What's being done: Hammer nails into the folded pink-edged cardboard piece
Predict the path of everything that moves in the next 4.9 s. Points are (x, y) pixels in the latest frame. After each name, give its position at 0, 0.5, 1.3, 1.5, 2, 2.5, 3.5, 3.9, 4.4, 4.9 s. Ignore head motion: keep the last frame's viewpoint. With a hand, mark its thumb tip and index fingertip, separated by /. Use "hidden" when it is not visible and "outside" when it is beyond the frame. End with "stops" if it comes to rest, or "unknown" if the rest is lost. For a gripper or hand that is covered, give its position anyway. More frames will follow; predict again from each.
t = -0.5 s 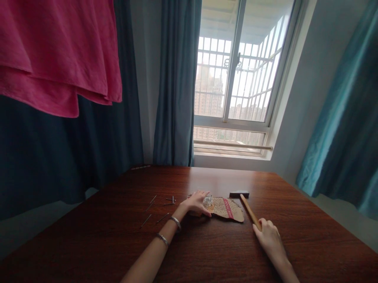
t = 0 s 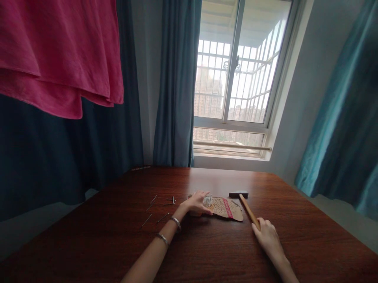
wooden-handled hammer: (250, 212) (250, 212) (227, 205) (227, 206) (225, 204) (223, 208) (249, 208) (256, 214) (253, 216) (254, 219)
left hand: (210, 216)/(211, 193) (210, 199)/(210, 195) (211, 198)/(212, 199) (211, 198)/(212, 200) (210, 199)/(212, 202) (211, 199)/(212, 201) (206, 199)/(210, 194) (204, 199)/(210, 194) (204, 199)/(210, 195) (203, 195)/(208, 191)
right hand: (256, 225)/(257, 223) (256, 224)/(258, 227) (232, 213)/(230, 216) (231, 213)/(228, 214) (230, 213)/(225, 214) (228, 215)/(224, 216) (253, 222)/(253, 216) (263, 230)/(262, 226) (261, 233)/(260, 232) (253, 224)/(255, 215)

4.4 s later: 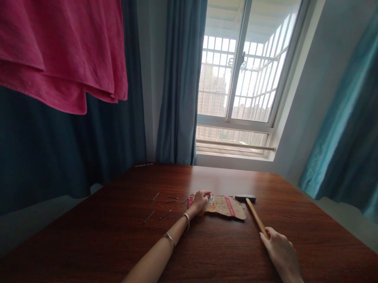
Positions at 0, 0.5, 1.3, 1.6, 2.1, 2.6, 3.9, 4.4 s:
thin metal nail: hidden hidden hidden hidden (186, 192) (210, 189) (213, 197) (212, 198)
left hand: (206, 198)/(212, 194) (205, 194)/(210, 190) (182, 200)/(184, 197) (185, 202)/(185, 198) (185, 195)/(185, 191) (209, 188)/(209, 190) (213, 190)/(213, 191) (208, 195)/(211, 193)
right hand: (264, 235)/(263, 233) (256, 225)/(258, 216) (238, 202)/(235, 202) (236, 203)/(233, 204) (236, 203)/(232, 201) (227, 200)/(224, 201) (224, 200)/(224, 201) (218, 195)/(218, 196)

